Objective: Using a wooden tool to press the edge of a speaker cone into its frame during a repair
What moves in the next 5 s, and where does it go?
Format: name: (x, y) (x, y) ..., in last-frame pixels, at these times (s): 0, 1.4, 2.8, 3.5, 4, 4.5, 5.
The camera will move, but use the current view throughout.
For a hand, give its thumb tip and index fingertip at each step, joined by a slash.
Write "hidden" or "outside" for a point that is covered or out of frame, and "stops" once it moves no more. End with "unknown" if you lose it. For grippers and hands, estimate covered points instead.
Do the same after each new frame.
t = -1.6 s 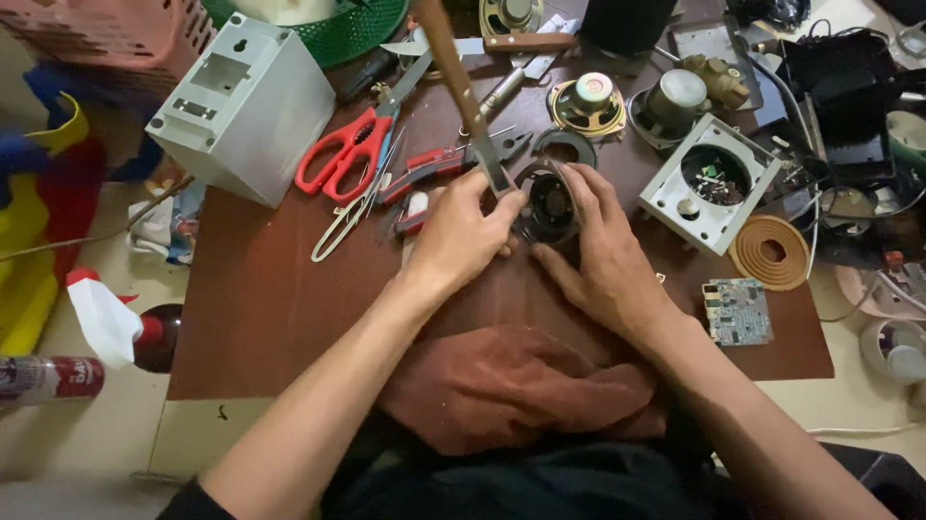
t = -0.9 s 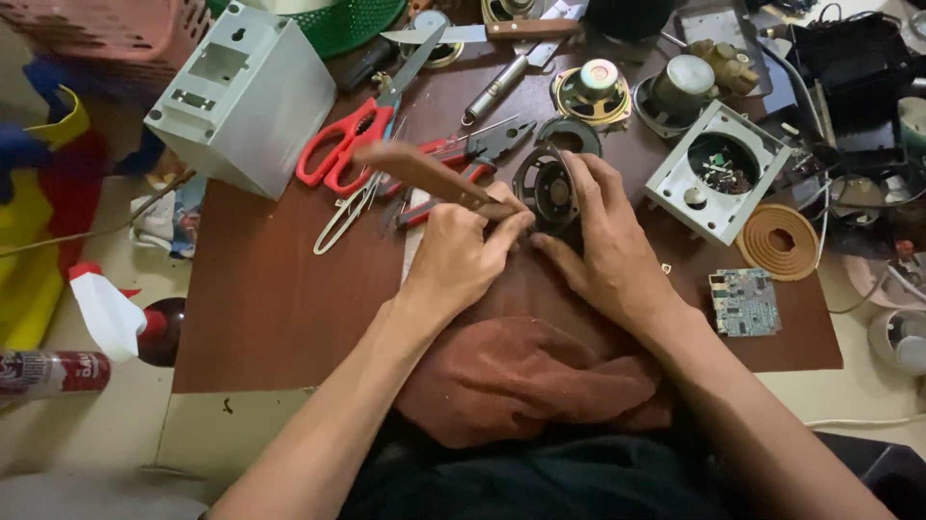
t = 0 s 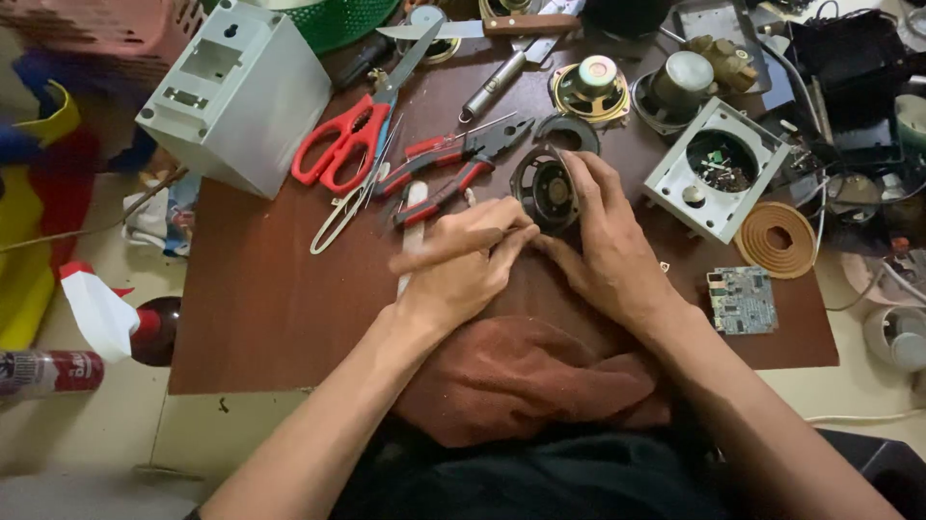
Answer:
wooden-handled knife: (466, 244) (436, 216) (433, 177) (444, 191) (458, 219) (461, 227) (448, 217)
left hand: (530, 230)/(528, 231) (533, 227)/(531, 236) (520, 201)/(522, 200) (518, 212)/(519, 217) (519, 222)/(515, 227) stops
right hand: (538, 238)/(562, 144) (537, 239)/(566, 148) (525, 236)/(560, 159) (527, 239)/(562, 165) (527, 245)/(557, 160) stops

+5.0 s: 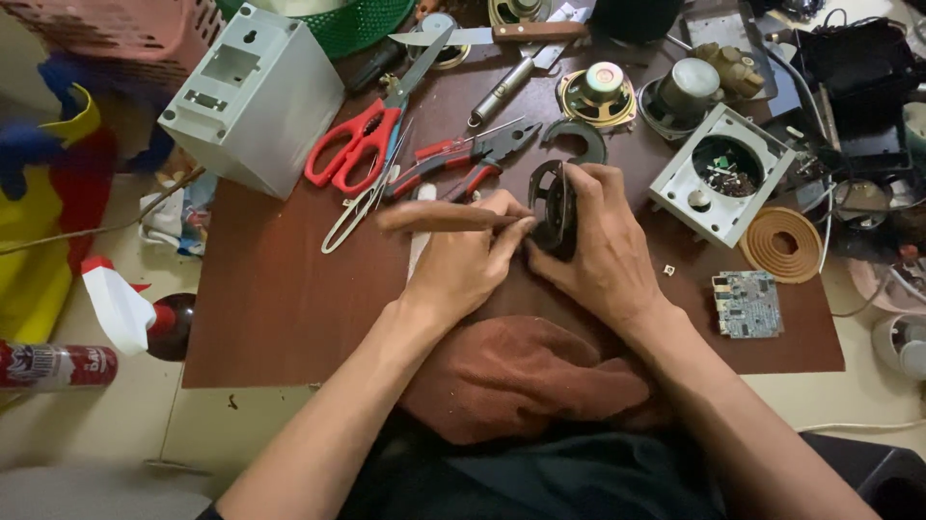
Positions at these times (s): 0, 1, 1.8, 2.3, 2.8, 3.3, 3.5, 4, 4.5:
wooden-handled knife: (456, 218) (453, 216) (448, 212) (459, 235) (454, 221) (441, 216) (439, 204) (430, 175) (441, 210)

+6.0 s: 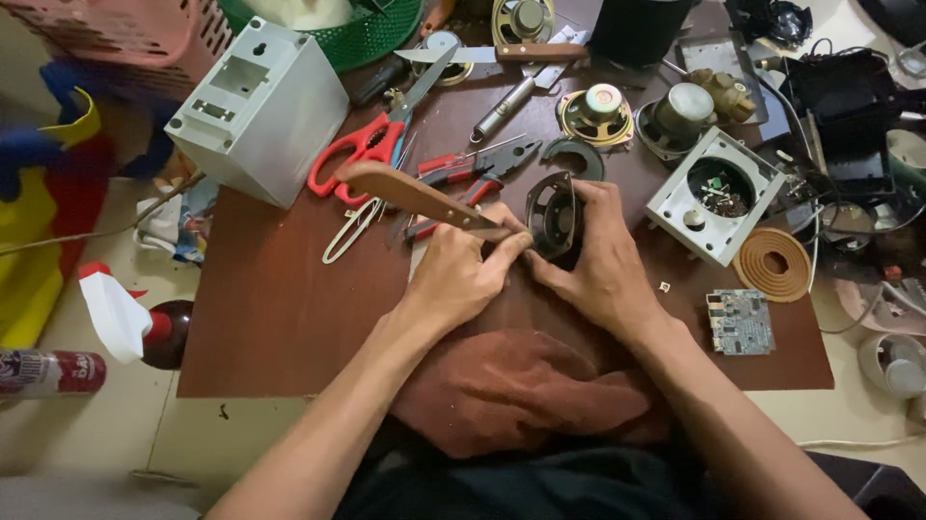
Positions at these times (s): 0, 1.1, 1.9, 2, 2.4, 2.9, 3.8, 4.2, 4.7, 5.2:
wooden-handled knife: (437, 205) (436, 181) (420, 221) (428, 221) (458, 282) (438, 246) (422, 213) (451, 232) (475, 282) (489, 286)
left hand: (523, 234)/(529, 236) (520, 228)/(523, 230) (515, 226)/(511, 219) (517, 227)/(514, 216) (515, 235)/(524, 224) (508, 234)/(513, 229) (509, 210)/(514, 215) (517, 219)/(517, 223) (525, 230)/(531, 228) (517, 240)/(529, 234)
right hand: (531, 255)/(566, 183) (529, 260)/(562, 187) (540, 220)/(563, 179) (542, 222)/(564, 177) (545, 221)/(560, 167) (521, 249)/(550, 176) (517, 244)/(553, 173) (519, 248)/(558, 178) (523, 248)/(560, 179) (527, 247)/(562, 182)

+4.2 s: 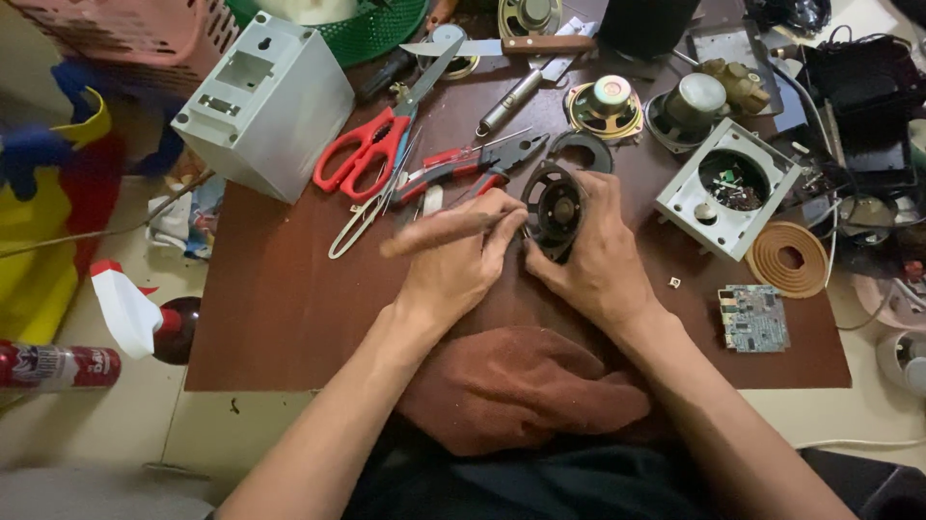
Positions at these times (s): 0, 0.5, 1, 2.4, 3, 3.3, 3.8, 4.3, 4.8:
wooden-handled knife: (456, 227) (480, 277) (495, 281) (499, 321) (499, 308) (477, 294) (443, 123) (487, 97) (498, 94)
left hand: (522, 213)/(523, 217) (530, 225)/(537, 223) (522, 235)/(534, 229) (528, 252)/(528, 248) (526, 240)/(520, 243) (530, 240)/(527, 241) (519, 189)/(504, 189) (522, 173)/(518, 177) (519, 173)/(517, 177)

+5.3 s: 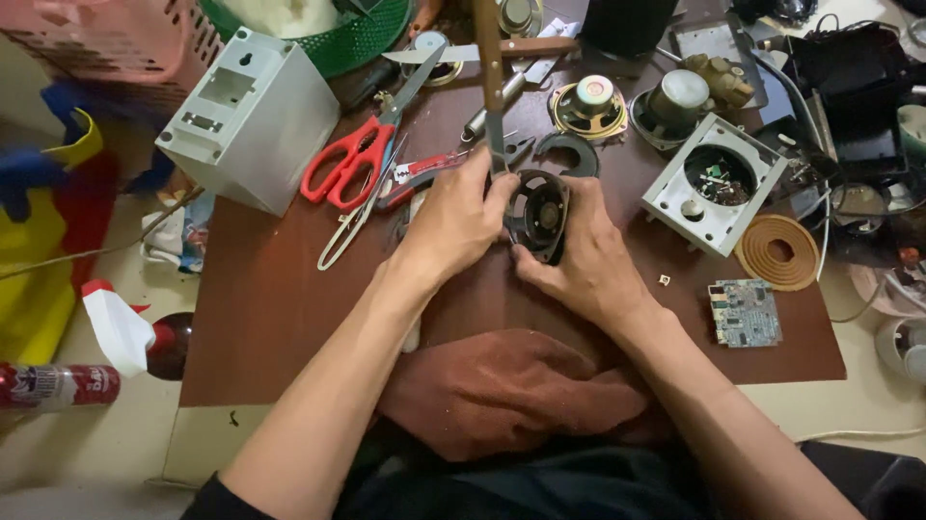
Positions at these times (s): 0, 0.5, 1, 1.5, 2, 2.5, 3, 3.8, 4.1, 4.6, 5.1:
wooden-handled knife: (493, 101) (501, 104) (501, 104) (468, 108) (488, 97) (483, 95) (501, 93) (508, 96) (471, 107) (412, 250) (409, 256)
left hand: (511, 181)/(507, 176) (512, 192)/(511, 184) (514, 188)/(510, 182) (504, 184)/(498, 186) (507, 184)/(499, 181) (512, 193)/(509, 200) (519, 189)/(513, 198) (519, 193)/(510, 189) (517, 198)/(513, 205) (505, 235)/(512, 226) (495, 235)/(504, 233)

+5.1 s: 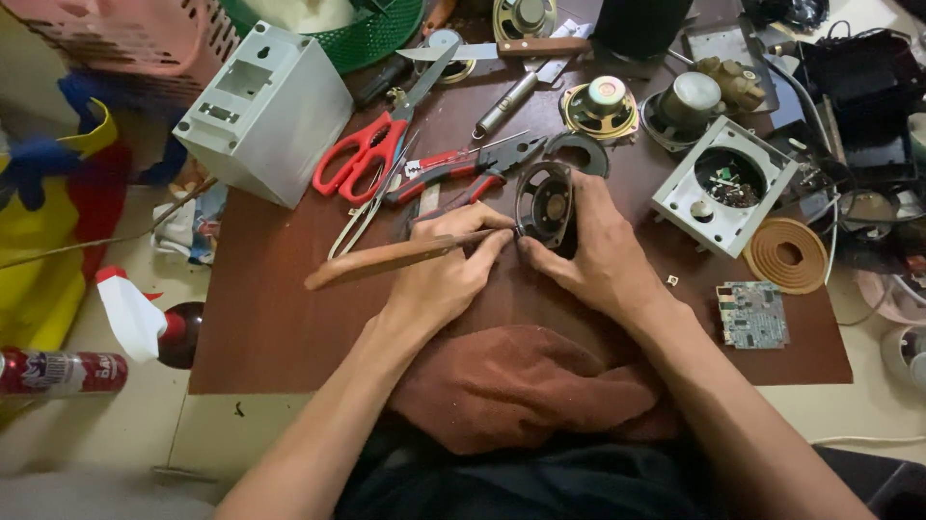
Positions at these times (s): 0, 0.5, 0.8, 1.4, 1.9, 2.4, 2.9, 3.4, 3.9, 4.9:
wooden-handled knife: (420, 250) (410, 250) (421, 263) (420, 253) (403, 245) (427, 283) (417, 222) (428, 242) (425, 239) (415, 220)
left hand: (505, 231)/(514, 229) (506, 237)/(517, 235) (508, 236)/(515, 234) (506, 228)/(517, 225) (505, 239)/(514, 235) (514, 249)/(517, 250) (510, 221)/(515, 216) (519, 225)/(521, 223) (518, 226)/(520, 222) (509, 218)/(516, 215)

